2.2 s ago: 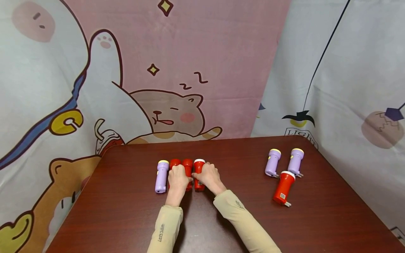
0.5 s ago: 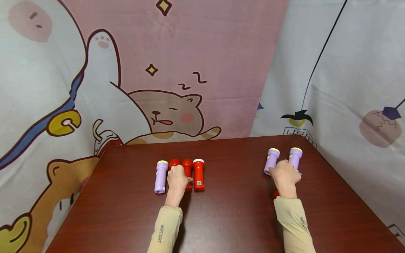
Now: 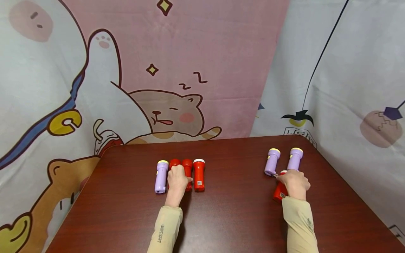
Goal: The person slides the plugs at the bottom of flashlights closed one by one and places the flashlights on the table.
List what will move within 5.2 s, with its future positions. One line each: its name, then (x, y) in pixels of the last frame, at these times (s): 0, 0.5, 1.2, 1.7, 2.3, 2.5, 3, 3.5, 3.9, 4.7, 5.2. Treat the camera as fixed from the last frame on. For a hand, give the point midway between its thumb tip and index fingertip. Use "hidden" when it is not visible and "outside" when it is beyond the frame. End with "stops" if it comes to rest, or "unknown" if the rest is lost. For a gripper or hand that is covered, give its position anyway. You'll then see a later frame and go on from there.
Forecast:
red flashlight with white rim: (283, 186) (283, 186) (282, 183) (278, 180) (273, 176) (270, 175) (260, 173) (251, 172) (245, 170) (234, 166) (232, 166)
left hand: (190, 178) (189, 177) (189, 177) (189, 177) (190, 177) (190, 178) (190, 178) (190, 177) (191, 177) (225, 173) (233, 177)
right hand: (289, 179) (290, 180) (290, 178) (286, 175) (278, 170) (276, 169) (266, 167) (254, 166) (248, 165) (236, 161) (234, 160)

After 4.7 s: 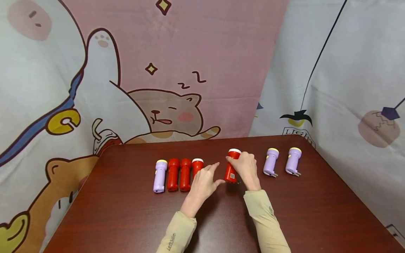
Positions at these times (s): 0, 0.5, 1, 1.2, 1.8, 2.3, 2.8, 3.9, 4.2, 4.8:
left hand: (224, 173) (232, 177) (232, 176) (231, 176) (228, 176) stops

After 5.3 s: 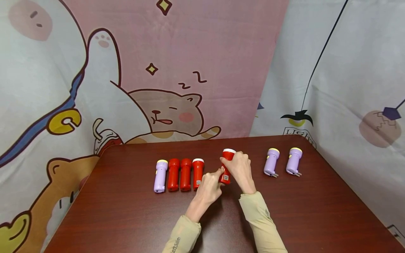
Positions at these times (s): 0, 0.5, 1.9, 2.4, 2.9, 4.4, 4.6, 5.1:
red flashlight with white rim: (227, 167) (227, 167) (220, 173) (213, 174) stops
left hand: (225, 177) (223, 177) (201, 177) stops
right hand: (230, 160) (230, 160) (220, 167) (213, 168) (211, 170) (268, 148) (276, 152) (273, 160)

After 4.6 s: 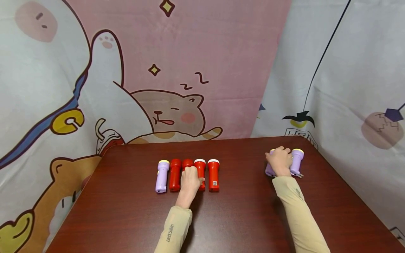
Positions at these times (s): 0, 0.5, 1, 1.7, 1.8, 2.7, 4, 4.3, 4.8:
purple flashlight with yellow rim: (273, 162) (273, 163) (273, 163) (272, 162) (271, 161) (255, 156) (234, 162) stops
left hand: (202, 178) (202, 178) (202, 178) (202, 179) (202, 179) (216, 166) (234, 174) stops
right hand: (278, 153) (274, 161) (275, 162) (275, 160) (274, 160) (259, 152) (236, 157) stops

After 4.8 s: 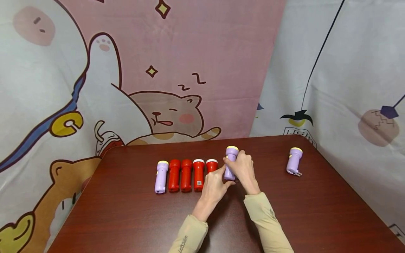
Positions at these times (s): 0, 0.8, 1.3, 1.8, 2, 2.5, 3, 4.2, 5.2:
left hand: (234, 174) (232, 174) (231, 174) (230, 175) (229, 175) (229, 175) (228, 174) stops

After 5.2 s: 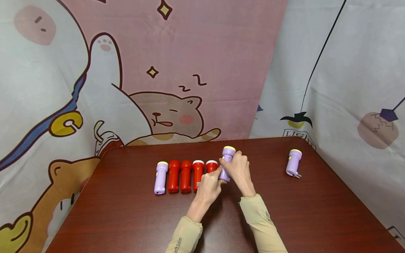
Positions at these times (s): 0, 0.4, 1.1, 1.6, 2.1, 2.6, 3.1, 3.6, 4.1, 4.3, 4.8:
purple flashlight with yellow rim: (227, 164) (227, 164) (227, 164) (227, 167) (230, 170) (227, 173) (226, 175) stops
left hand: (226, 175) (226, 174) (223, 174) (225, 177) (215, 175) (216, 181) stops
right hand: (230, 159) (230, 159) (230, 160) (229, 163) (233, 165) (230, 168) (228, 170) (226, 172) stops

